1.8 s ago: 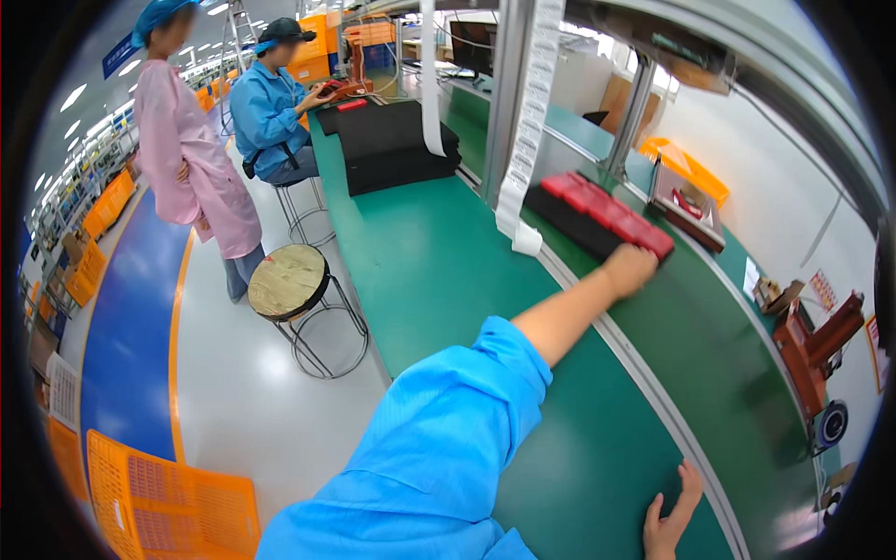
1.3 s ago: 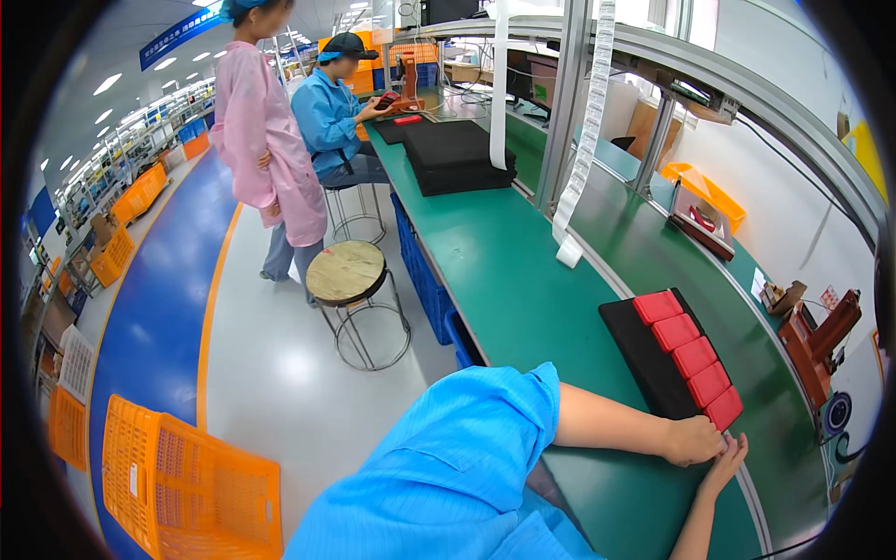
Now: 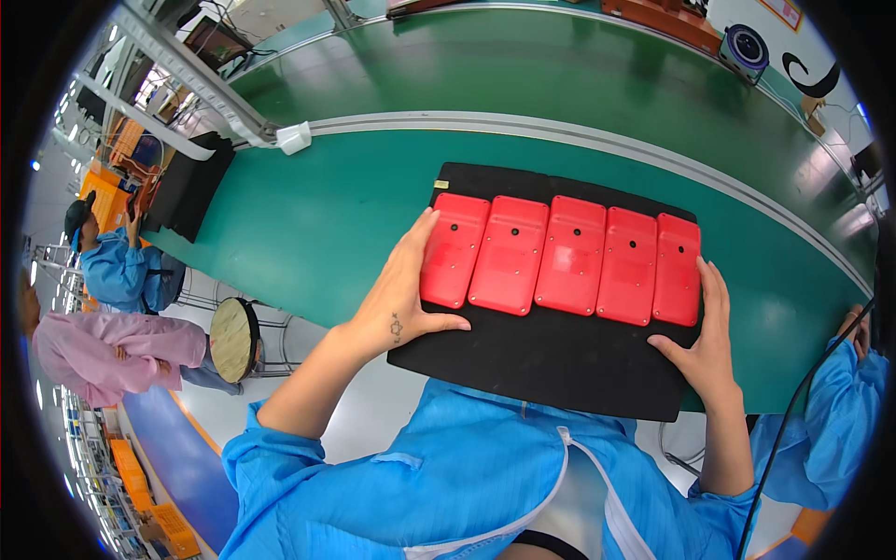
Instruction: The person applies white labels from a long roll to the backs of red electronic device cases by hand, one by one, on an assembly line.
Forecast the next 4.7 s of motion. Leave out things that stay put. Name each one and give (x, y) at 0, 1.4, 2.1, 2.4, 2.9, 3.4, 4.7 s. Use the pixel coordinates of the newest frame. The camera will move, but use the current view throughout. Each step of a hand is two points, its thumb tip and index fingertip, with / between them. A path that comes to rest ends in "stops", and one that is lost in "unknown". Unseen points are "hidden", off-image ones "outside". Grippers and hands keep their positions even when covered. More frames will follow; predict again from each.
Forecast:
black foam mat: (553, 301) (556, 254) stops
row of red device cases: (571, 258) (558, 327) (560, 287) stops
long white label strip: (172, 101) (172, 101) (172, 101) (172, 101) (172, 101) (172, 101) (214, 231)
blue plastic bin: (358, 324) (358, 324) (358, 324) (358, 324) (363, 296) (307, 355) (307, 355)
left hand: (463, 327)/(434, 214) (476, 383)/(431, 266) (244, 161)/(234, 162) (269, 307)/(264, 315) (356, 289)/(362, 299) (234, 300)/(219, 301) (403, 439)/(405, 438)
right hand: (655, 341)/(703, 261) (630, 404)/(679, 319) (705, 352)/(731, 306) (695, 335)/(709, 299) (643, 351)/(632, 314) (578, 319)/(551, 292) (282, 332)/(225, 379)

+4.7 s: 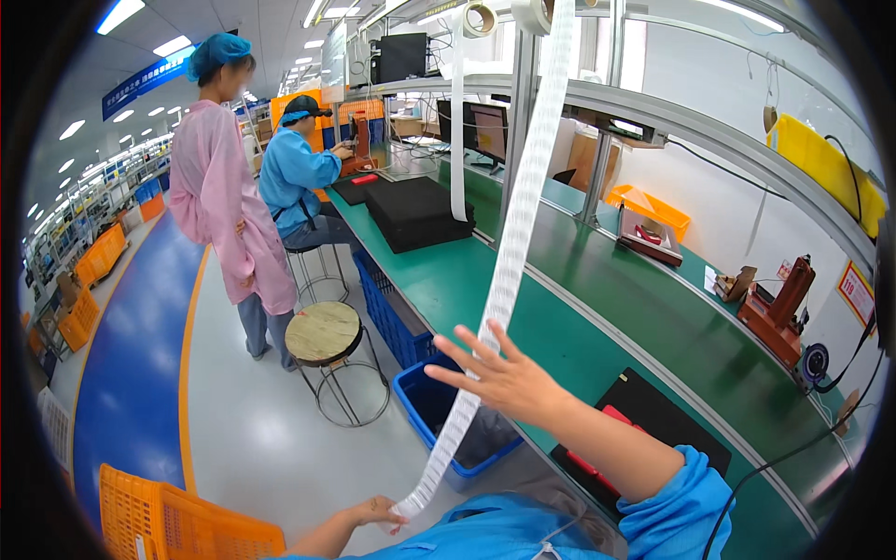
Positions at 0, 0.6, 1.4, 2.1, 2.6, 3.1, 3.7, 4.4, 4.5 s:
long white label strip: (504, 287) (460, 326) (511, 332) (519, 338) (557, 318) (569, 311) (525, 306) (504, 314) (504, 315)
white barcode label: hidden hidden hidden hidden (600, 431) (617, 419) (618, 423) (600, 439) (599, 439)
left hand: (406, 518)/(402, 519) (483, 458)/(483, 442) (581, 443)/(592, 387) (575, 438)/(565, 452) (577, 468)/(577, 457) (575, 450)/(570, 458) (558, 425)/(562, 437) (550, 410)/(554, 416) (551, 410)/(554, 417)
right hand: (488, 380)/(434, 367) (507, 435)/(505, 383) (589, 443)/(584, 437) (593, 457)/(595, 444) (608, 447)/(614, 442) (624, 442)/(629, 435) (626, 441)/(627, 438) (606, 454)/(607, 456) (606, 455)/(607, 457)

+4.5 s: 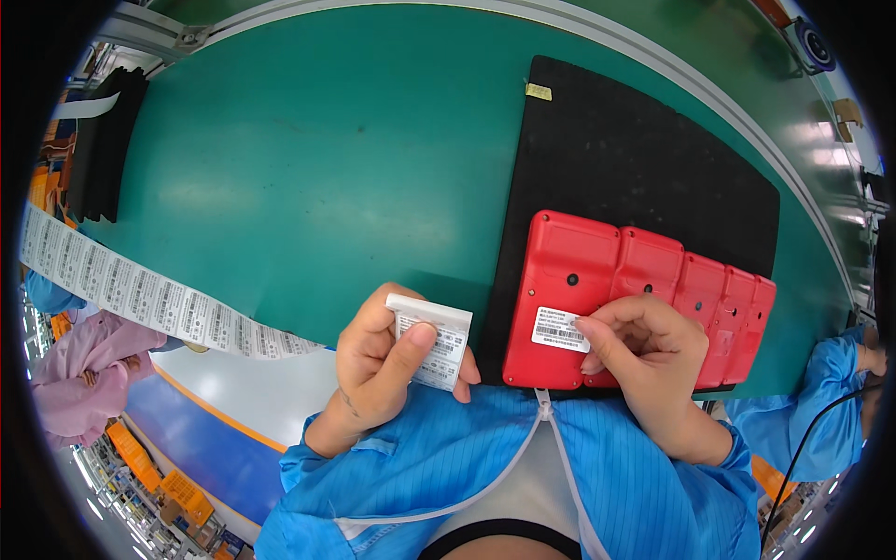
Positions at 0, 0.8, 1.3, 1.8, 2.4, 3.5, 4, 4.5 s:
long white label strip: (161, 301) (164, 299) (159, 297) (160, 301) (142, 301) (126, 340) (120, 346) (160, 339)
white barcode label: hidden hidden hidden hidden hidden (623, 397) (663, 352) (634, 339)
left hand: (420, 329)/(437, 326) (426, 326)/(446, 323) (428, 327)/(448, 325) (427, 329)/(446, 323) (429, 316)/(451, 299) (588, 387)/(596, 377) (563, 400)/(580, 377) (512, 370)/(529, 334)
right hand: (587, 326)/(592, 324) (588, 328)/(592, 323) (584, 326)/(590, 323) (580, 322)/(589, 325) (605, 308)/(646, 323) (640, 364)/(649, 365) (671, 325)/(675, 319) (643, 319)/(648, 322)

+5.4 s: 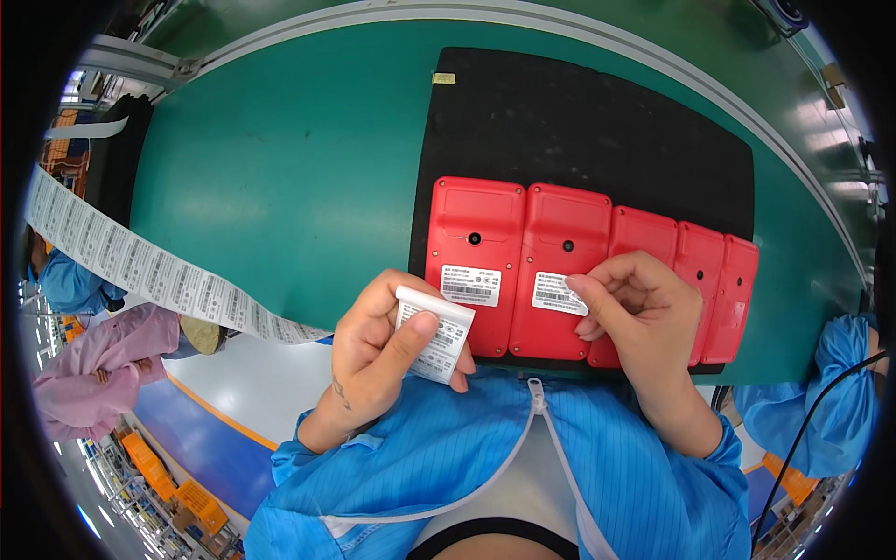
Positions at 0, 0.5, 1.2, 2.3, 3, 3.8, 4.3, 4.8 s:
long white label strip: (161, 276) (158, 279) (140, 291) (101, 301) (161, 305) (171, 291) (170, 296) (147, 306)
white barcode label: hidden hidden hidden (578, 320) (622, 306) (616, 303) stops
left hand: (424, 319)/(441, 304) (427, 305)/(439, 266) (436, 337)/(453, 309) (574, 375)/(581, 344) (543, 360)/(554, 344) (530, 354)/(550, 330) (527, 353)/(547, 329) (531, 360)/(554, 333)
right hand: (580, 282)/(590, 287) (573, 282)/(583, 289) (610, 323)/(594, 278) (615, 335)/(625, 329) (645, 295)/(649, 298) (641, 289)/(643, 292) (635, 291)/(641, 295) (633, 302)/(660, 305)

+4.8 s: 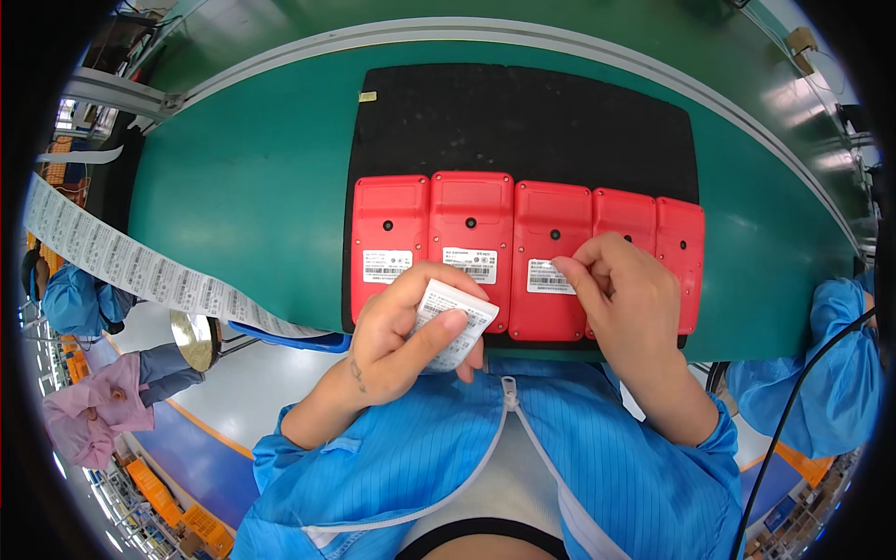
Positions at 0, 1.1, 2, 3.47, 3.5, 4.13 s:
long white label strip: (161, 280) (124, 291) (207, 278) (145, 274) (141, 279) (172, 289)
white barcode label: hidden (543, 311) (618, 278) (631, 276) stops
left hand: (456, 317)/(479, 295) (539, 337)/(539, 327) (526, 319)/(538, 306) (546, 307)/(554, 309) (544, 304)/(551, 309) (540, 333)/(541, 327)
right hand: (564, 269)/(591, 270) (567, 322)/(582, 308) (632, 265)/(635, 270) (582, 328)/(596, 308) (574, 327)/(586, 305) (684, 280)/(693, 274)

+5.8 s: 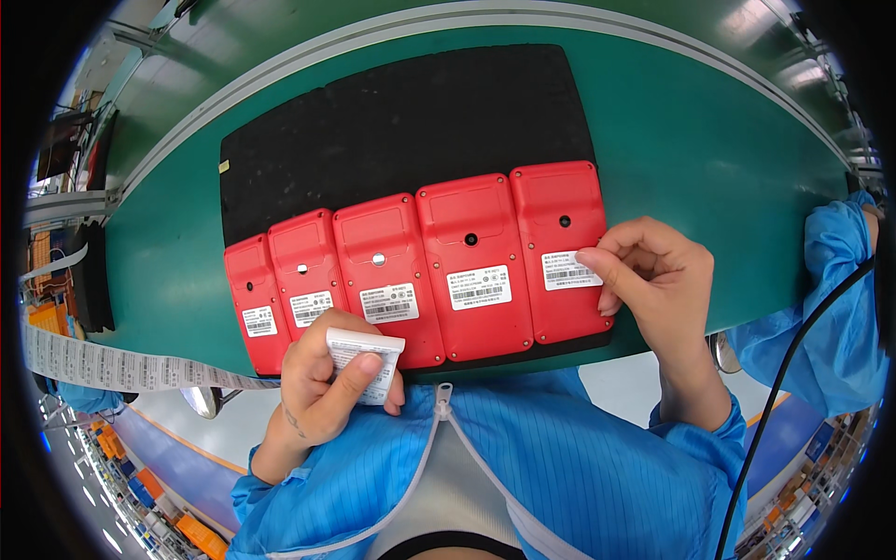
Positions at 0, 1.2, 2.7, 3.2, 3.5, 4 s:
long white label strip: (126, 370) (119, 374) (157, 444) (135, 323) (171, 358) (93, 344)
left hand: (370, 359)/(379, 348) (366, 353)/(375, 341) outside (255, 499)/(243, 489) (225, 519)/(226, 526) unknown
right hand: (589, 253)/(597, 256) (582, 255)/(603, 256) (87, 280)/(111, 252) (109, 338)/(120, 332) (161, 333)/(177, 321) (229, 156)/(258, 150)

